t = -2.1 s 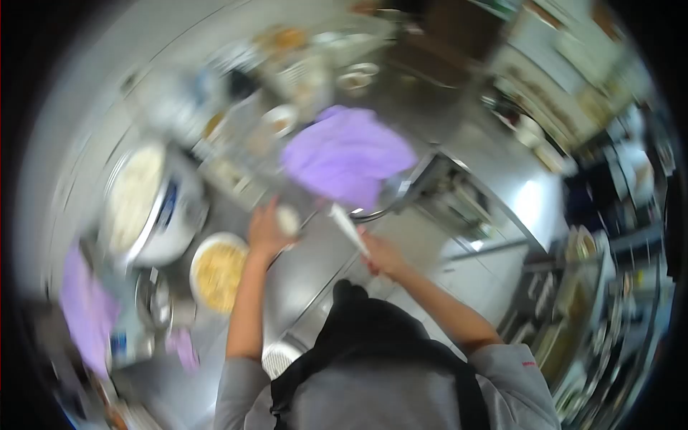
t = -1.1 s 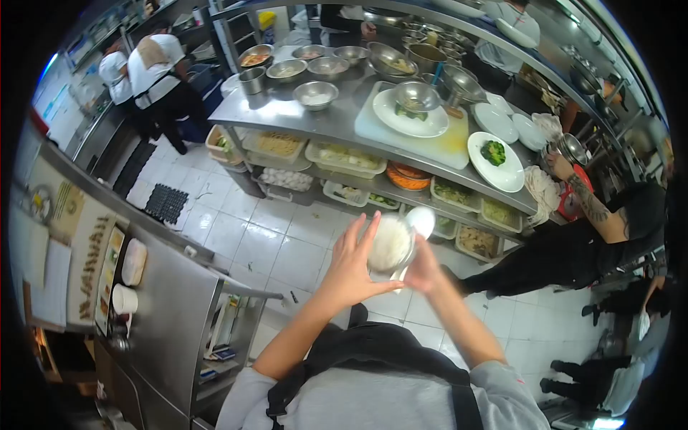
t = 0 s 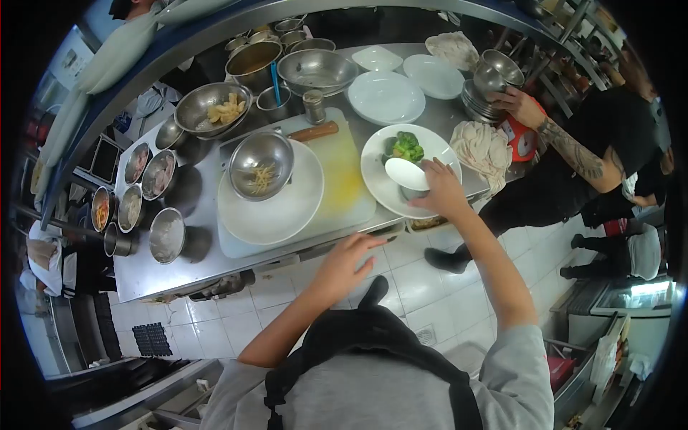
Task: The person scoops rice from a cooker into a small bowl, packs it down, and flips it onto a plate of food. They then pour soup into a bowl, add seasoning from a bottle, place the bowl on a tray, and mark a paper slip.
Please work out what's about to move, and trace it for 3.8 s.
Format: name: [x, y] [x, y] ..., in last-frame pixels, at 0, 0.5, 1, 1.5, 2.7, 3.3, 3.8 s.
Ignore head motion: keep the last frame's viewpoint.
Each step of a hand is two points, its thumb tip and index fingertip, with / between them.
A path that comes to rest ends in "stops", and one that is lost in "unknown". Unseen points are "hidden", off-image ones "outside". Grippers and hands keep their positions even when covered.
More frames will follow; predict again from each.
small round metal rice mold bowl: [415, 186] [429, 193] [427, 185] [393, 190] [407, 267] outside outside
white plastic rice paddle: [414, 176] [409, 178] [430, 143] [448, 160] [481, 274] outside outside
left hand: [373, 263]/[382, 242] [423, 199]/[427, 192] [425, 201]/[427, 186] [388, 214]/[388, 195] [392, 258]/[401, 255] outside outside
right hand: [418, 196]/[426, 172] [430, 184]/[430, 180] [431, 177]/[435, 166] [435, 172]/[439, 172] [445, 286]/[449, 286] outside outside

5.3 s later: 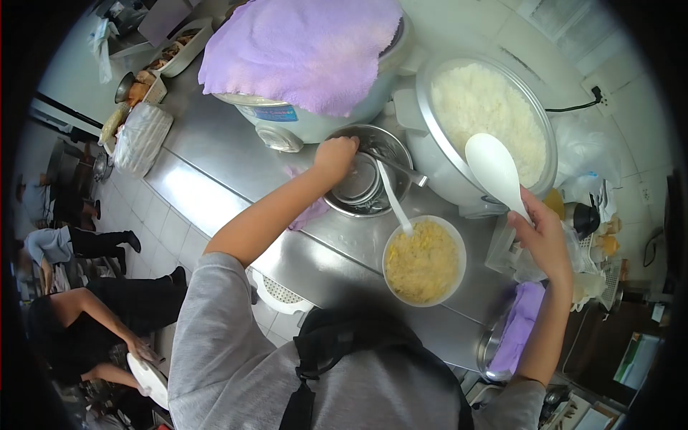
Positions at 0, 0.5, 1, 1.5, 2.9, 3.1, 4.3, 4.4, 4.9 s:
small round metal rice mold bowl: [354, 175] [352, 173] [357, 162] [355, 161] [334, 169] [327, 179] [430, 60] [434, 60] [415, 65]
white plastic rice paddle: [501, 181] [531, 130] [531, 84] [518, 90] [490, 158] [492, 184] [491, 104] [492, 108] [492, 135]
left hand: [347, 162]/[350, 148] [345, 159]/[347, 151] [340, 159]/[361, 147] [330, 168]/[352, 153] [293, 153]/[337, 152] [290, 165]/[326, 162] [422, 72]/[403, 54] [425, 73]/[405, 55] [395, 71]/[396, 62]
right hand: [514, 216]/[514, 184] [541, 156]/[542, 135] [545, 97]/[538, 82] [529, 92]/[522, 82] [492, 204]/[501, 170] [477, 213]/[503, 182] [500, 110]/[500, 113] [501, 116]/[501, 120] [496, 136]/[504, 155]

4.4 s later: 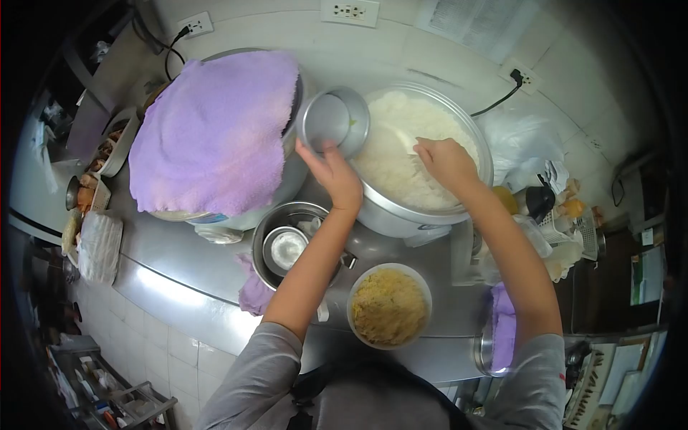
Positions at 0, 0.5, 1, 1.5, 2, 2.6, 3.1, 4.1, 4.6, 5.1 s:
small round metal rice mold bowl: [334, 123] [315, 139] [273, 221] [282, 237] [273, 237] [288, 236] [277, 240] [295, 236] [297, 235] [310, 223]
white plastic rice paddle: [409, 144] [413, 176] [434, 186] [434, 186] [434, 186] [434, 186] [434, 186] [434, 186] [418, 179] [429, 173]
left hand: [328, 142]/[305, 127] [295, 157]/[297, 140] [257, 230]/[243, 212] [264, 249]/[261, 227] [258, 244]/[250, 231] [275, 252]/[263, 234] [267, 247]/[258, 239] [275, 243]/[280, 234] [285, 248]/[281, 231] [307, 236]/[299, 212]
right hand: [419, 150]/[421, 152] [417, 176]/[430, 191] [342, 233]/[327, 206] [315, 275]/[305, 268] [293, 273]/[286, 257] [315, 268]/[315, 264] [328, 258]/[326, 251] [325, 274]/[313, 258] [394, 183]/[391, 163] [426, 195]/[430, 182]

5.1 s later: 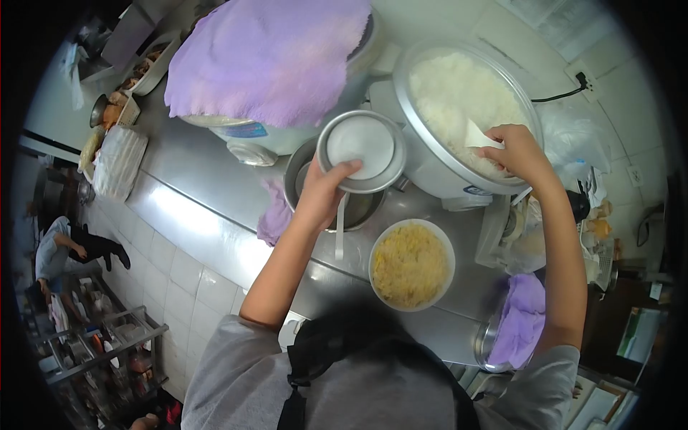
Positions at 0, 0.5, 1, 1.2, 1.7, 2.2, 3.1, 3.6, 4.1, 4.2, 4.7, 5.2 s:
small round metal rice mold bowl: [361, 152] [360, 151] [388, 150] [404, 109] [503, 86] [453, 95] [402, 146] [404, 145] [411, 142] [414, 133] [487, 84] [502, 93]
white plastic rice paddle: [484, 140] [470, 131] [483, 156] [501, 150] [508, 94] [535, 159] [505, 167] [493, 160] [489, 161] [489, 148] [520, 109] [518, 95]
left hand: [356, 163]/[349, 139] [319, 128]/[376, 132] [345, 125]/[387, 126] [391, 90]/[385, 79] [503, 53]/[501, 66] [427, 59]/[455, 75] [361, 127]/[397, 123] [365, 126]/[399, 122] [380, 127]/[403, 120] [388, 120]/[396, 107] [500, 68]/[461, 57] [498, 61]/[501, 74]
right hand: [482, 156]/[487, 146] [485, 140]/[482, 141] [477, 143]/[478, 156] [504, 139]/[500, 149] [525, 143]/[526, 107] [558, 168]/[553, 167] [521, 177]/[519, 172] [513, 170]/[511, 173] [496, 153]/[489, 165] [496, 141]/[491, 153] [530, 129]/[530, 115] [537, 146]/[537, 106]

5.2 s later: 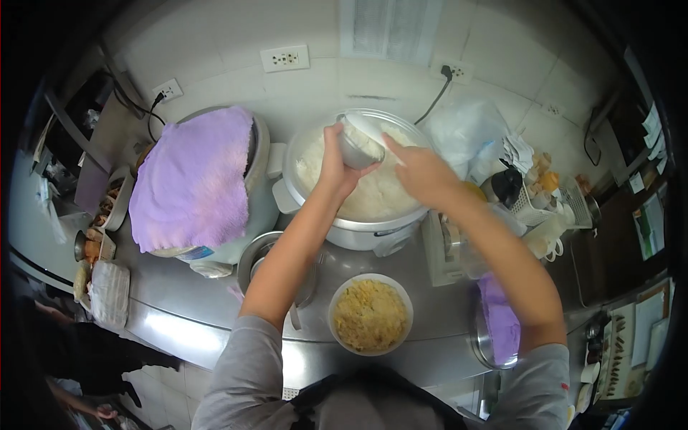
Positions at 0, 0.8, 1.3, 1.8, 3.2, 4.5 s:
small round metal rice mold bowl: [360, 143] [358, 141] [355, 156] [348, 144] [327, 167] [337, 156]
white plastic rice paddle: [375, 135] [383, 119] [383, 143] [409, 154] [342, 158] [354, 141]
left hand: [338, 124]/[358, 126] [331, 123]/[363, 127] [329, 133]/[359, 138] [322, 134]/[345, 127] [294, 143]/[328, 142] [306, 132]/[340, 134]
right hand: [401, 169]/[387, 136] [413, 148]/[398, 121] [408, 168]/[398, 142] [412, 177]/[411, 160] [369, 181]/[345, 158] [385, 171]/[355, 147]

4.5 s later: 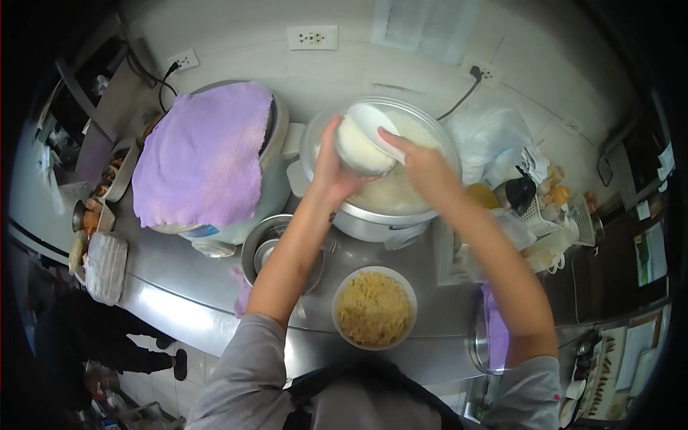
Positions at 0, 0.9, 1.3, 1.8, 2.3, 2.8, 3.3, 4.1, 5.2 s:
small round metal rice mold bowl: [363, 143] [208, 289] [201, 290] [178, 304] [253, 418] outside outside hidden hidden
white plastic rice paddle: [378, 130] [301, 237] [316, 240] [316, 240] [316, 240] [316, 240] hidden hidden hidden
steel rice cooker lid with purple cloth: [492, 330] [492, 330] [506, 323] [547, 278] [368, 166] [381, 179] hidden hidden hidden
left hand: [334, 115]/[368, 120] [162, 277]/[212, 247] [167, 280]/[206, 250] [138, 302]/[160, 257] [218, 424]/[232, 396] outside outside unknown
right hand: [411, 164]/[384, 136] [310, 248]/[311, 236] [516, 330]/[524, 313] [577, 299]/[590, 273] [394, 129]/[377, 110] [344, 134]/[327, 117] [298, 199]/[282, 181] outside unknown

